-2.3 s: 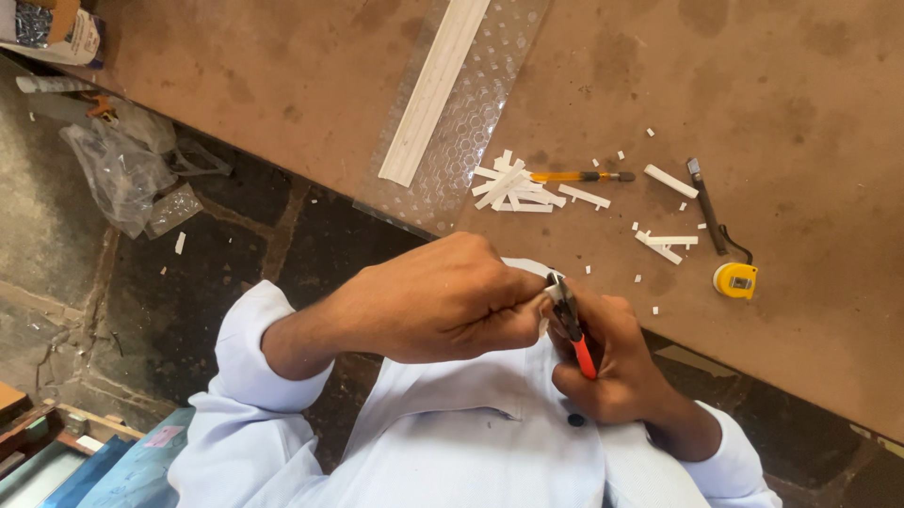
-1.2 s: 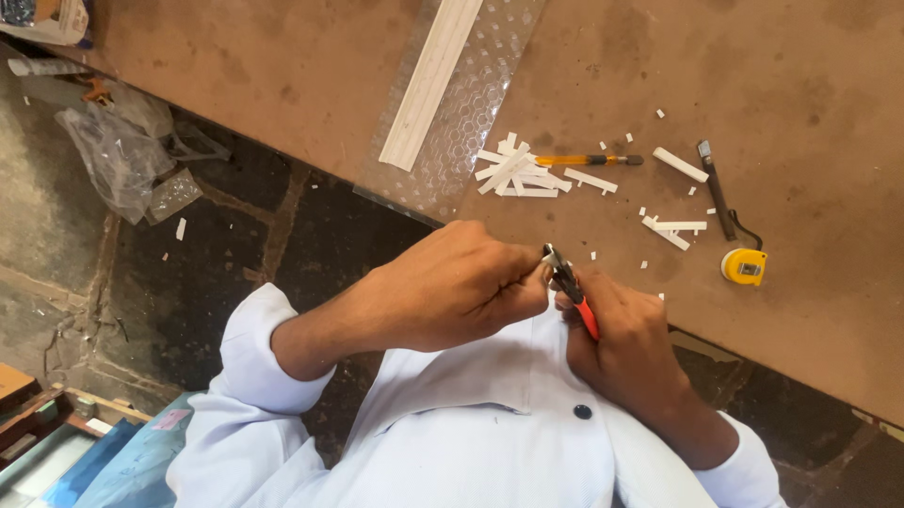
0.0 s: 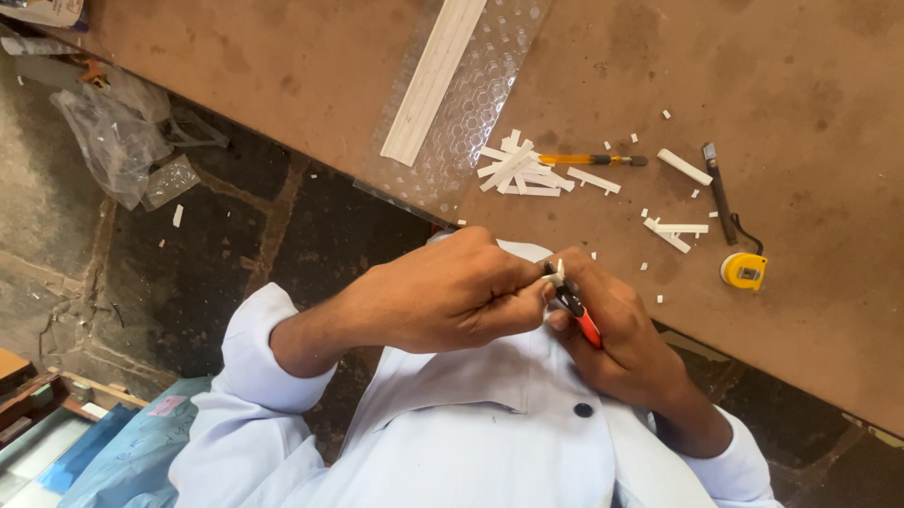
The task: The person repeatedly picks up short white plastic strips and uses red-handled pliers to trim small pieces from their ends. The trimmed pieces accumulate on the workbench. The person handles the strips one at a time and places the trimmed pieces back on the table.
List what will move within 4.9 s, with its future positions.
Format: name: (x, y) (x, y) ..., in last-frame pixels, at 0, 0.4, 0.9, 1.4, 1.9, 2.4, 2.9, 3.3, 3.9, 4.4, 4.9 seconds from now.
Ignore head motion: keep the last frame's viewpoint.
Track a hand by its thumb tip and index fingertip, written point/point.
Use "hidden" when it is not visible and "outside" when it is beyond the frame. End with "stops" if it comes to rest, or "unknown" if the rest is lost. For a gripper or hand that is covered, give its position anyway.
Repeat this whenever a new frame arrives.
red-handled pliers: (576, 309) (576, 311) (578, 314) (571, 328) (571, 332) (571, 327) (570, 326) (568, 320) (573, 327) (604, 316) (671, 303)
short white plastic strip: (551, 278) (556, 289) (559, 284) (541, 275) (538, 281) (538, 280) (535, 276) (531, 273) (531, 282) (521, 277) (511, 270)
left hand: (546, 298)/(516, 315) (549, 304)/(536, 325) (551, 297)/(548, 320) (530, 285)/(498, 307) (531, 297)/(500, 318) (528, 298)/(486, 315) (530, 293)/(491, 305) (529, 289)/(499, 301) (530, 298)/(488, 307) (513, 270)/(459, 279) (507, 276)/(456, 284)
right hand: (548, 312)/(544, 278) (548, 300)/(546, 258) (549, 309)/(546, 260) (545, 327)/(538, 280) (543, 331)/(540, 281) (545, 326)/(543, 286) (543, 330)/(548, 285) (546, 321)/(548, 288) (563, 319)/(564, 303) (592, 323)/(611, 315) (641, 315)/(645, 291)

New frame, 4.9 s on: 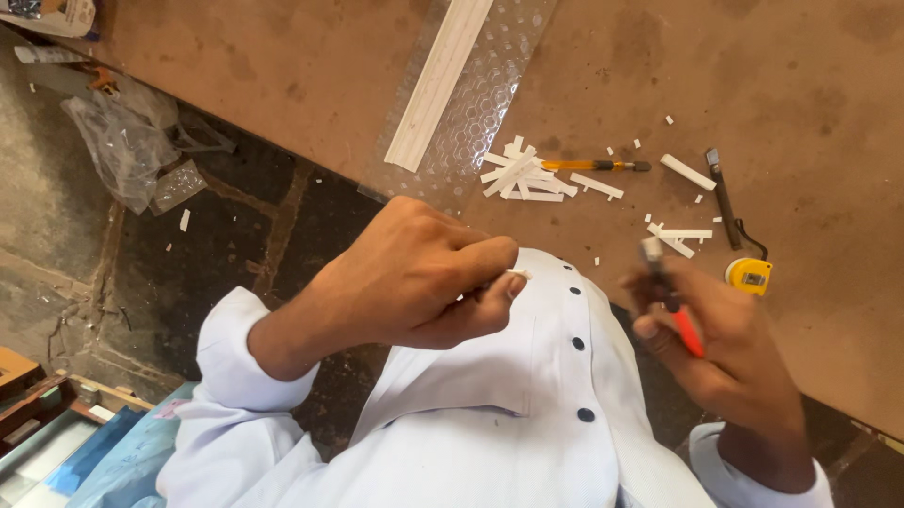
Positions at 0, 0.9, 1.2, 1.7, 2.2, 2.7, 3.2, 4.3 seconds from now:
red-handled pliers: (674, 305) (715, 299) (724, 329) (760, 364) (790, 371) (776, 361) (774, 326) (745, 321)
short white plastic strip: (516, 272) (501, 161) hidden hidden hidden hidden hidden hidden
thick white plastic strip: (688, 172) (688, 172) (688, 172) (688, 172) (688, 172) (671, 174) (672, 178) (788, 233)
left hand: (512, 278)/(461, 286) (505, 160)/(506, 194) (531, 145)/(529, 170) (565, 160)/(565, 126) (690, 182)/(715, 142) (671, 167)/(681, 155) (668, 177)/(683, 164) (787, 253)/(769, 240)
right hand: (644, 316)/(648, 293) (725, 301)/(679, 274) (728, 323)/(701, 294) (744, 354)/(741, 326) (795, 364)/(783, 323) (779, 354)/(759, 319) (769, 322)/(742, 285) (749, 357)/(689, 340)

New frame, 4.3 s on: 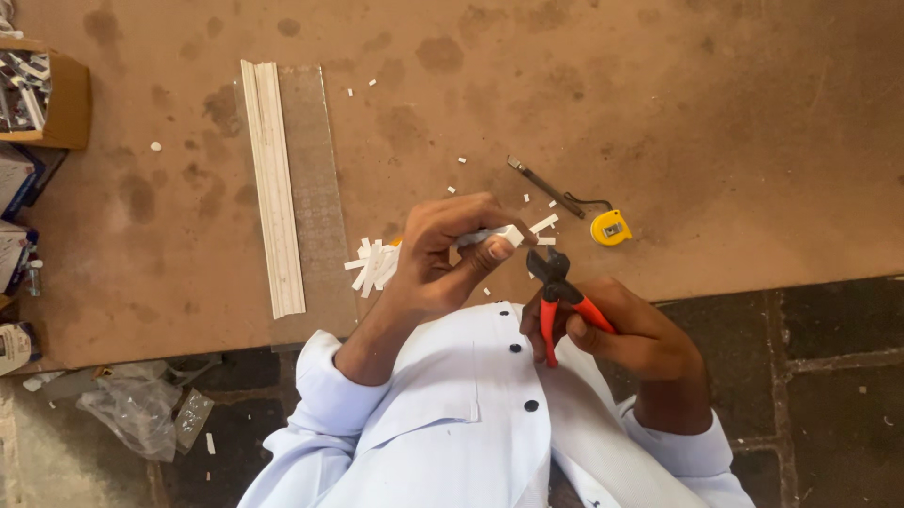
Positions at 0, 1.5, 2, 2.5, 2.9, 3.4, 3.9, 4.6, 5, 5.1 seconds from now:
red-handled pliers: (559, 299) (546, 328) (545, 327) (540, 327) (550, 332) (544, 334) (542, 337) (551, 334) (562, 344) (564, 351)
thick white plastic strip: (489, 237) (497, 280) (495, 278) (506, 280) (502, 289) (488, 288) (489, 300) (499, 292) (500, 307) (501, 313)
left hand: (514, 245)/(515, 236) (517, 294)/(505, 282) (511, 288)/(510, 274) (512, 289)/(509, 272) (513, 302)/(501, 287) (504, 299)/(489, 281) (498, 304)/(498, 286) (511, 304)/(512, 279) (510, 322)/(508, 291) (509, 330)/(506, 296)
right hand: (568, 330)/(541, 337) (540, 359)/(541, 364) (543, 363)/(520, 336) (533, 359)/(523, 351) (534, 363)/(535, 358) (525, 381)/(552, 364) (523, 373)/(508, 340) (528, 337)/(525, 305) (538, 353)/(540, 326) (540, 360)/(538, 334)

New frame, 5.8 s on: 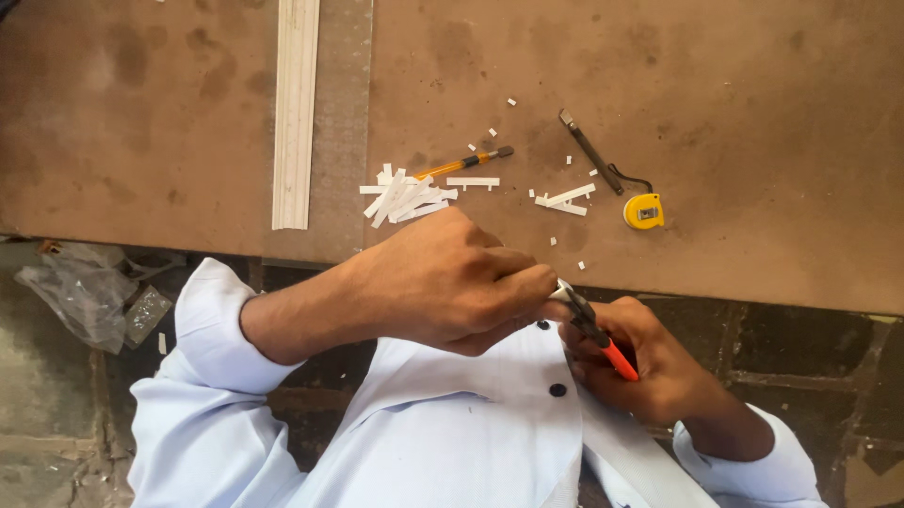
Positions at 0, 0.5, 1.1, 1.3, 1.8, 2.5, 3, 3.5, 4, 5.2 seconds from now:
red-handled pliers: (600, 339) (575, 338) (581, 327) (585, 327) (572, 295) (566, 274) (569, 267) (566, 269) (569, 274) (745, 247)
thick white plastic strip: (558, 291) (536, 285) (551, 272) (560, 277) (562, 260) (551, 237) (547, 219) (546, 225) (551, 236) (512, 197)
left hand: (553, 318)/(495, 296) (527, 306)/(489, 286) (529, 286)/(518, 271) (533, 288)/(531, 270) (528, 270)/(536, 254) (533, 252)/(522, 241) (537, 233)/(511, 229) (537, 240)/(510, 237) (545, 255)/(518, 249) (510, 198)/(511, 228)
right hand: (582, 370)/(602, 360) (543, 348)/(535, 322) (553, 332)/(554, 290) (556, 326)/(559, 292) (556, 300)/(544, 286) (535, 277)/(539, 265) (556, 270)/(560, 257) (537, 275)/(556, 261) (529, 291)/(557, 289) (647, 235)/(676, 240)

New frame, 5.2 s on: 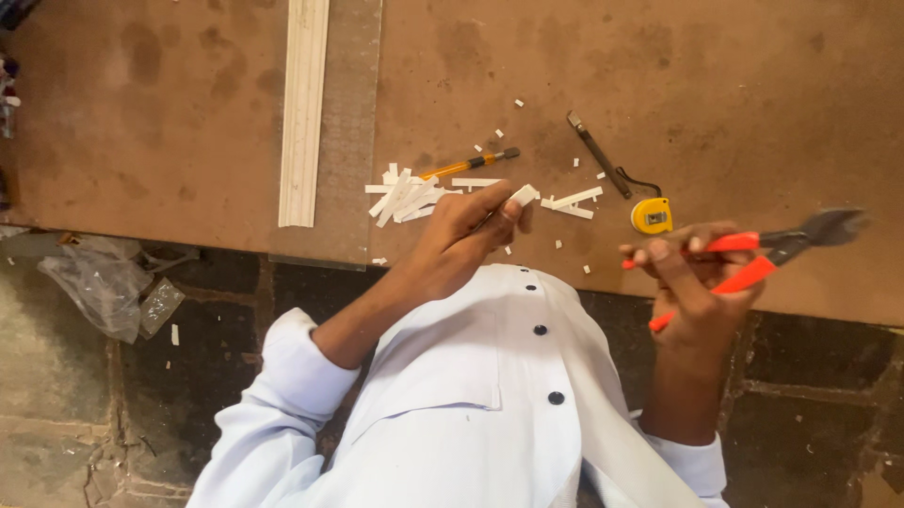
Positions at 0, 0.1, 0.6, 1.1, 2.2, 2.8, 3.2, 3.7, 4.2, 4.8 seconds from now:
red-handled pliers: (756, 254) (748, 253) (593, 205) (579, 204) (538, 235) (529, 249) (528, 253) (536, 256) (662, 240) (564, 242)
thick white plastic strip: (518, 199) (520, 187) (510, 179) (518, 211) (489, 164) (489, 189) (502, 197) (513, 204) (480, 229) (511, 154)
left hand: (515, 201)/(517, 230) (519, 190)/(531, 218) (501, 160)/(542, 162) (521, 181)/(512, 146) (468, 133)/(473, 146) (484, 170)/(472, 162) (503, 186)/(479, 170) (510, 198)/(485, 184) (464, 219)/(467, 208) (503, 127)/(494, 143)
right hand: (655, 240)/(685, 245) (647, 241)/(679, 242) (514, 237)/(537, 198) (534, 246)/(548, 219) (531, 256)/(507, 266) (512, 266)/(498, 278) (510, 268)/(496, 275) (535, 278)/(508, 293) (633, 239)/(618, 276) (536, 257)/(523, 271)

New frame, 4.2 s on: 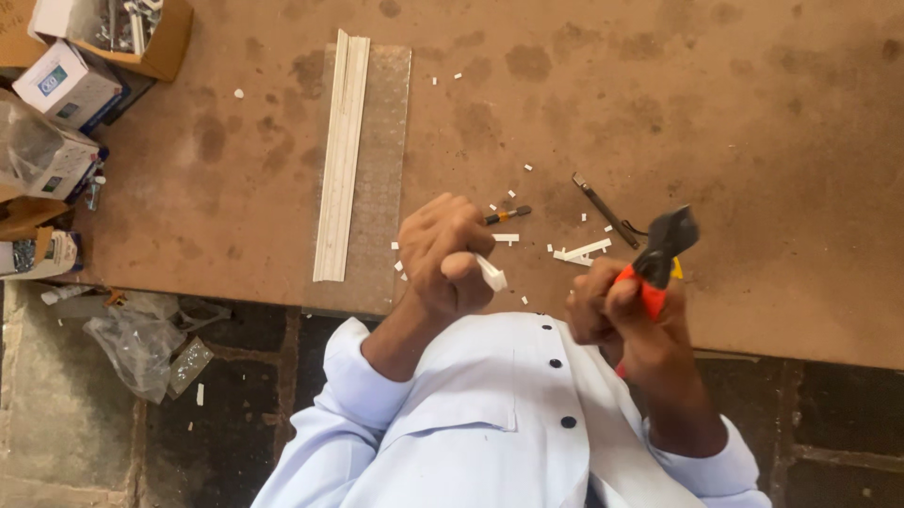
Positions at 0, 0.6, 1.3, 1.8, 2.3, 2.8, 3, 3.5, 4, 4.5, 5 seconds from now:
red-handled pliers: (648, 281) (566, 286) (572, 276) (585, 284) (588, 284) (583, 288) (582, 287) (579, 289) (578, 292) (580, 291) (569, 294)
thick white plastic strip: (489, 272) (514, 212) (519, 220) (530, 236) (532, 243) (531, 248) (537, 247) (536, 250) (536, 254) (536, 253) (527, 260)
left hand: (474, 262)/(478, 257) (505, 192)/(499, 204) (534, 228)/(511, 220) (550, 242)/(537, 230) (553, 246)/(546, 247) (547, 249)/(534, 254) (547, 249)/(533, 256) (543, 252)/(532, 261) (545, 257)/(530, 264) (545, 257)/(525, 269) (537, 265)/(514, 279)
right hand: (622, 280)/(616, 315) (541, 299)/(531, 313) (545, 288)/(539, 306) (552, 289)/(547, 286) (566, 286)/(557, 268) (562, 294)/(554, 283) (563, 292)/(550, 280) (560, 293)/(547, 288) (551, 296)/(557, 304) (540, 311)/(560, 318) (517, 333)/(551, 319)

